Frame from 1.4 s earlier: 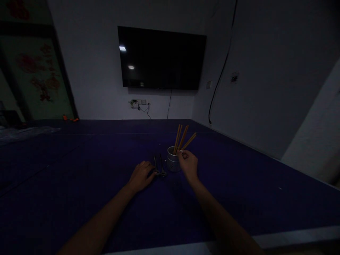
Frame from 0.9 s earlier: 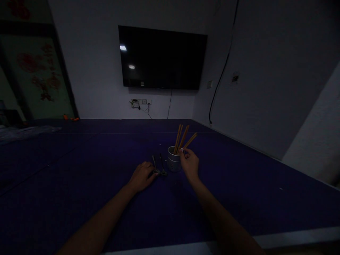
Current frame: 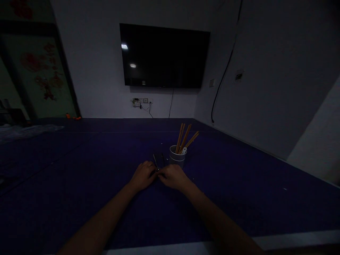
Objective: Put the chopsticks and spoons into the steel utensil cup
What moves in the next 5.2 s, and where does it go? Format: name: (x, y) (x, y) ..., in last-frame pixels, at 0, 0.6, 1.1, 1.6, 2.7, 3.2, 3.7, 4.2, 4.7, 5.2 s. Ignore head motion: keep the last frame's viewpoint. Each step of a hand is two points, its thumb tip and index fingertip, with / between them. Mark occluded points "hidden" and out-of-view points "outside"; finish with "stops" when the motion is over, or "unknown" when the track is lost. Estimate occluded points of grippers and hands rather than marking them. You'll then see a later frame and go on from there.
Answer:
steel spoon: (156, 164) (154, 164) (150, 158) (149, 156) (177, 151) (183, 152) (183, 152) (183, 151) (183, 150) hidden
left hand: (158, 174)/(157, 173) (157, 172)/(157, 171) (151, 160)/(152, 164) (153, 161)/(151, 163) (154, 165)/(155, 154) (155, 166)/(157, 159) (155, 167)/(158, 163) (155, 168)/(158, 166) stops
right hand: (160, 176)/(158, 176) (162, 172)/(163, 175) (159, 170)/(159, 173) (158, 172)/(156, 173) (181, 157)/(175, 154) (187, 148)/(184, 152) (185, 149)/(183, 155) (184, 151)/(184, 151) (189, 150)/(193, 145) (161, 178)/(163, 177)

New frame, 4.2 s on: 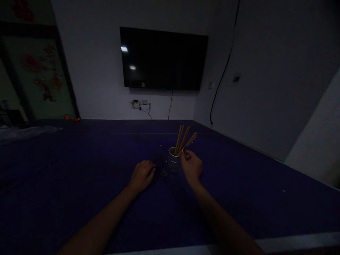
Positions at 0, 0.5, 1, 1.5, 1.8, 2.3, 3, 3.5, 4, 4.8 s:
steel spoon: (163, 167) (163, 167) (163, 167) (162, 163) (160, 164) (150, 160) (157, 164) (182, 154) (183, 152) hidden
left hand: (154, 170)/(157, 168) (154, 170)/(157, 169) (154, 170)/(156, 170) (154, 170)/(155, 171) (154, 167)/(154, 168) (153, 163)/(153, 171) (153, 166)/(154, 166) (149, 164)/(150, 152) (150, 166)/(152, 154) (151, 166)/(153, 156)
right hand: (183, 153)/(183, 152) (188, 152)/(192, 146) (160, 180)/(162, 179) (166, 176)/(166, 178) (162, 173)/(163, 175) (156, 177)/(154, 175) (163, 164)/(161, 155) (187, 155)/(181, 154) (183, 150)/(181, 153) (179, 150)/(180, 156)

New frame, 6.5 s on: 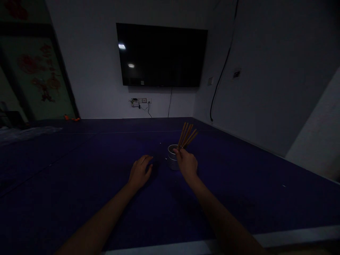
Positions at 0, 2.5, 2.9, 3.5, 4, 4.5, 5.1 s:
steel utensil cup: (174, 158) (204, 150) stops
bunch of wooden chopsticks: (185, 138) (219, 138) stops
left hand: (151, 166)/(154, 159) (152, 168)/(154, 166) (152, 167)/(153, 164) (152, 170)/(159, 161) (152, 172)/(161, 165) stops
right hand: (174, 150)/(176, 153) (195, 153)/(211, 148) (196, 148)/(227, 147) (161, 173)/(152, 171) (161, 174)/(153, 173) stops

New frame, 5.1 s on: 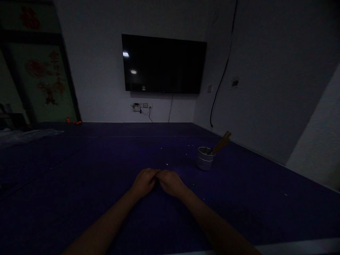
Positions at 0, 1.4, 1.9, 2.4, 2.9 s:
left hand: (155, 178)/(162, 171) (156, 176)/(161, 171) (151, 169)/(152, 168) stops
right hand: (160, 180)/(155, 180) (162, 176)/(156, 175) (206, 156)/(225, 158) (199, 157)/(215, 155) (195, 155)/(207, 151)

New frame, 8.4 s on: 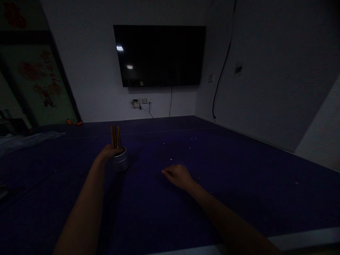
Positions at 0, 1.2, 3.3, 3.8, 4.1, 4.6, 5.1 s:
bunch of wooden chopsticks: (116, 140) (115, 140) (90, 147) (102, 161) (103, 161) (105, 163) (106, 164)
left hand: (124, 150)/(120, 152) (126, 150)/(122, 151) (94, 152)/(93, 156) (107, 167)/(103, 169) unknown

